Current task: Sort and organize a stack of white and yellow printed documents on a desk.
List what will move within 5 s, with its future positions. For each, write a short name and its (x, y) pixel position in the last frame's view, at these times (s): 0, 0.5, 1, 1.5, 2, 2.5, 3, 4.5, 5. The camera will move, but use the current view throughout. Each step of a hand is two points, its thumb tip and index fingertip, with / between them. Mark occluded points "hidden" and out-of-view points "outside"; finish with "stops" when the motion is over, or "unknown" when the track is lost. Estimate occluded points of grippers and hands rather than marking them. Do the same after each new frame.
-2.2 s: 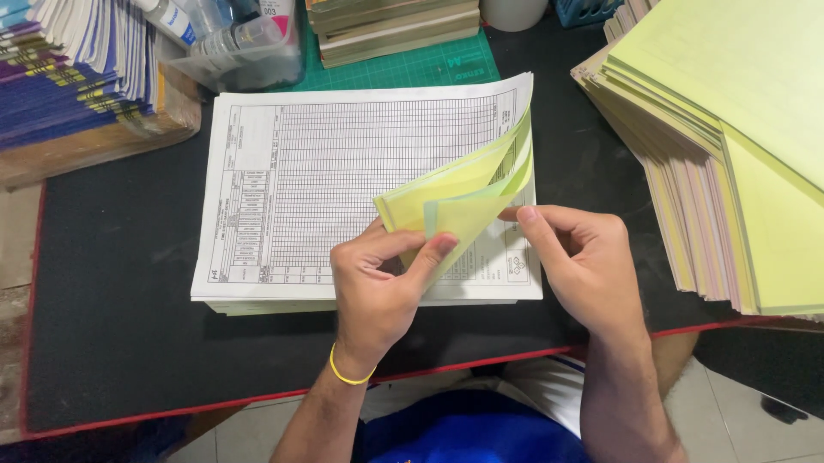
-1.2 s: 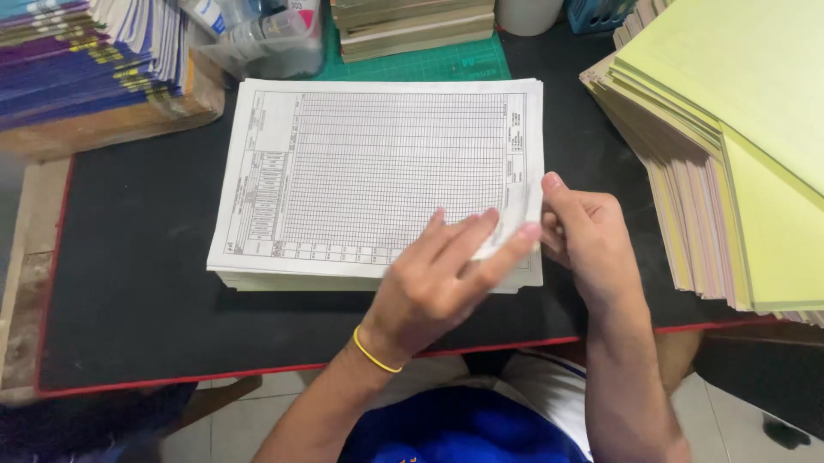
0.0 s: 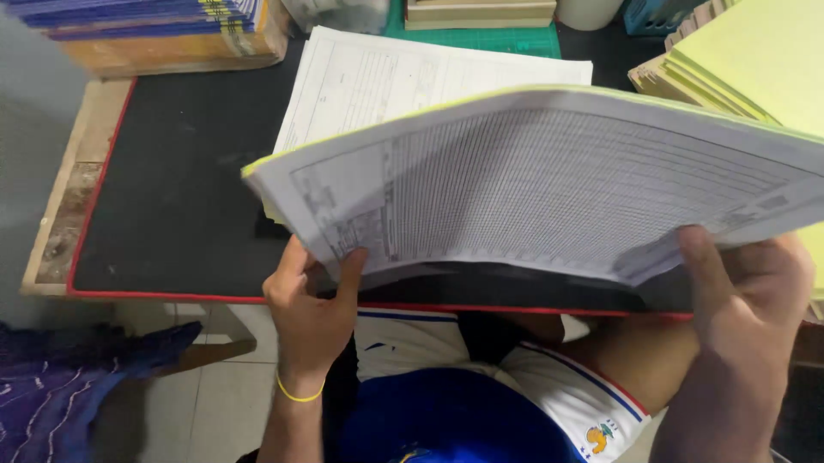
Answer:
bundle of grid-printed sheets with yellow back: (534, 183) (539, 250) (523, 211) (522, 275) (462, 351) (507, 370) (519, 362) (556, 209) (547, 210)
left hand: (359, 253)/(338, 224) (356, 263)/(347, 252) (371, 243)/(311, 200) (350, 266)/(338, 265) (317, 327)/(342, 331) (323, 297)/(367, 302) (381, 337)/(372, 323) (393, 250)/(344, 197) (385, 243)/(354, 205)
right hand: (687, 224)/(697, 214) (670, 269)/(689, 238) (679, 251)/(700, 219) (675, 293)/(664, 290) (686, 331)/(620, 315) (628, 356)/(602, 352) (641, 363)/(619, 337) (664, 280)/(731, 234) (663, 288)/(700, 266)

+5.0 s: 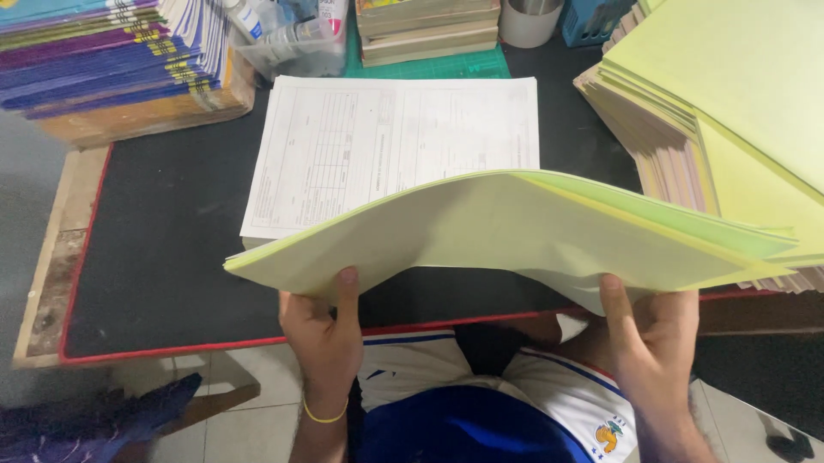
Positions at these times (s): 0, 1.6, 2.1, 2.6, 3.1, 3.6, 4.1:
bundle of grid-printed sheets with yellow back: (496, 223) (774, 126) (750, 130) (715, 138) (719, 142) (731, 139) (762, 144)
right hand: (614, 281)/(645, 256) outside outside outside outside outside outside

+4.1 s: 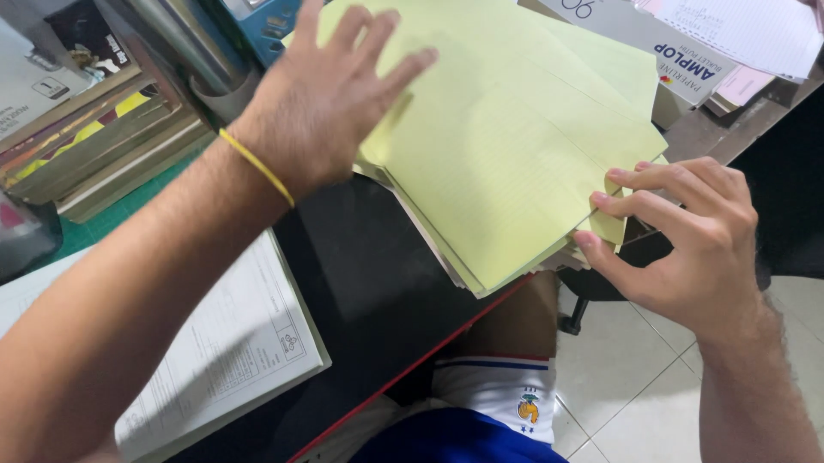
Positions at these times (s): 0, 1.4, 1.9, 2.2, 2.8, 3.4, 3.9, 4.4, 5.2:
sheaf of white and yellow printed forms: (174, 354) (174, 354) (156, 327) (155, 320) (159, 306) (154, 315) (150, 323) (161, 320) (162, 323)
left hand: (357, 140)/(443, 55) outside/(220, 425) (220, 449)/outside (243, 433)/(185, 441) (261, 432)/(200, 415) (197, 457)/(170, 454) (148, 413)/(147, 428) (173, 405)/(153, 402) (161, 435)/(114, 355)
right hand: (579, 225)/(601, 208) (397, 332)/(403, 322) (238, 410)/(240, 347) (264, 372)/(259, 340) (266, 378)/(264, 354) (232, 350)/(286, 367) (251, 316)/(274, 344) (256, 339)/(258, 341) (191, 343)/(201, 285)

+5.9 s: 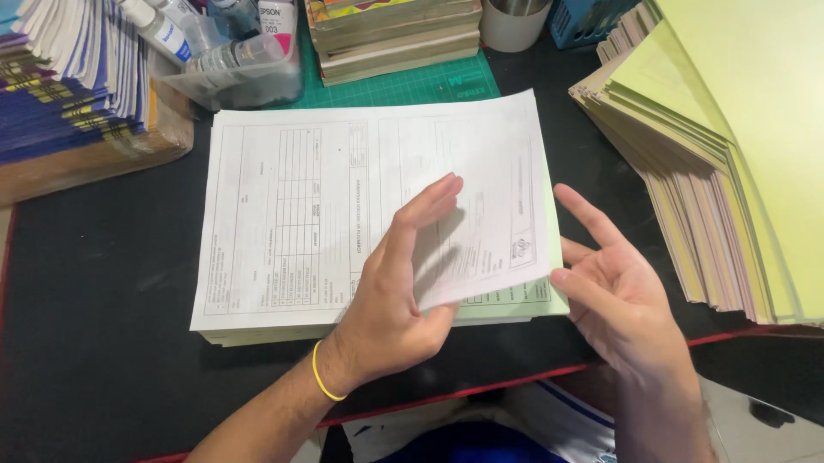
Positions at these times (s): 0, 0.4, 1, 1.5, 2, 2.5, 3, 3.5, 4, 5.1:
sheaf of white and yellow printed forms: (376, 212) (382, 209) (388, 207) (391, 207) stops
left hand: (440, 293)/(446, 184) (503, 300)/(496, 226) (452, 263)/(499, 229) (429, 283)/(455, 202) (485, 272)/(486, 219) (501, 301)/(486, 228) (455, 255)/(453, 197) (463, 285)/(493, 233) (504, 296)/(507, 235) (477, 254)/(441, 263)
right hand: (555, 274)/(553, 188) (548, 276)/(560, 198) (552, 280)/(562, 198) (557, 281)/(563, 206) (548, 277)/(557, 209) (542, 269)/(572, 301) (550, 270)/(567, 302) (557, 289)/(530, 252) (567, 284)/(570, 190) (557, 283)/(550, 234)

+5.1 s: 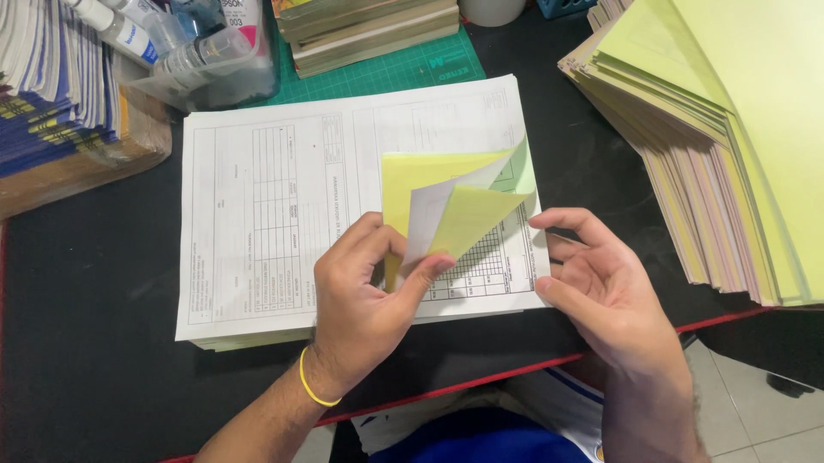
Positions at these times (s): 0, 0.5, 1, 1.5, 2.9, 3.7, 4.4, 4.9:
left hand: (448, 253)/(411, 264) (495, 302)/(469, 229) (442, 248)/(422, 251) (424, 246)/(413, 212) (425, 254)/(446, 215) (429, 263)/(487, 251) (424, 293)/(454, 190) (503, 301)/(476, 222)
right hand: (535, 280)/(528, 227) (532, 279)/(548, 214) (532, 267)/(518, 225) (533, 271)/(540, 211) (539, 273)/(549, 200) (545, 276)/(551, 200) stops

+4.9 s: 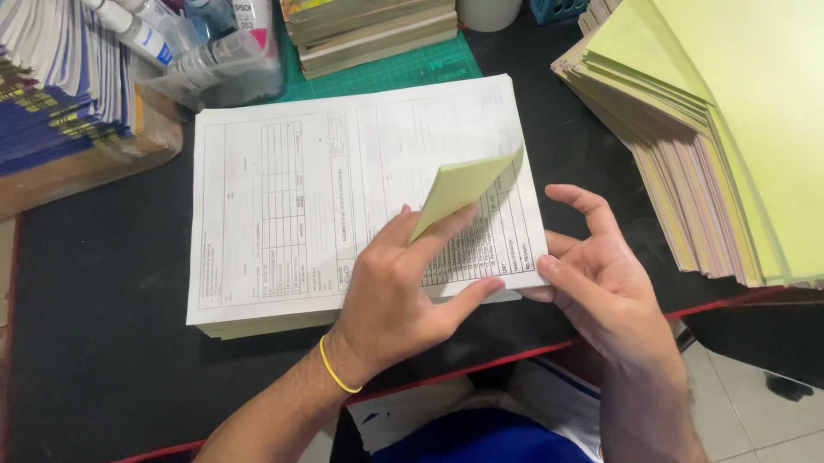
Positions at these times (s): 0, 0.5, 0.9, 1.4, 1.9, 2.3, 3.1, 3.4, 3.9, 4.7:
sheaf of white and yellow printed forms: (360, 197) (365, 222) (373, 220) (372, 210) (381, 207) (380, 206) (385, 203) stops
left hand: (498, 284)/(473, 207) (443, 279)/(459, 211) (441, 238)/(437, 227) (509, 289)/(488, 220) (438, 268)/(454, 217) (448, 233)/(417, 252) (470, 259)/(483, 214) (486, 267)/(474, 216) (500, 288)/(479, 217) (457, 242)/(421, 262)
right hand: (543, 259)/(545, 194) (549, 266)/(549, 198) (543, 252)/(532, 200) (551, 261)/(538, 197) (553, 256)/(543, 190) (550, 257)/(539, 193) (554, 256)/(541, 192) (548, 241)/(520, 211) (525, 257)/(566, 278) (545, 244)/(531, 260)

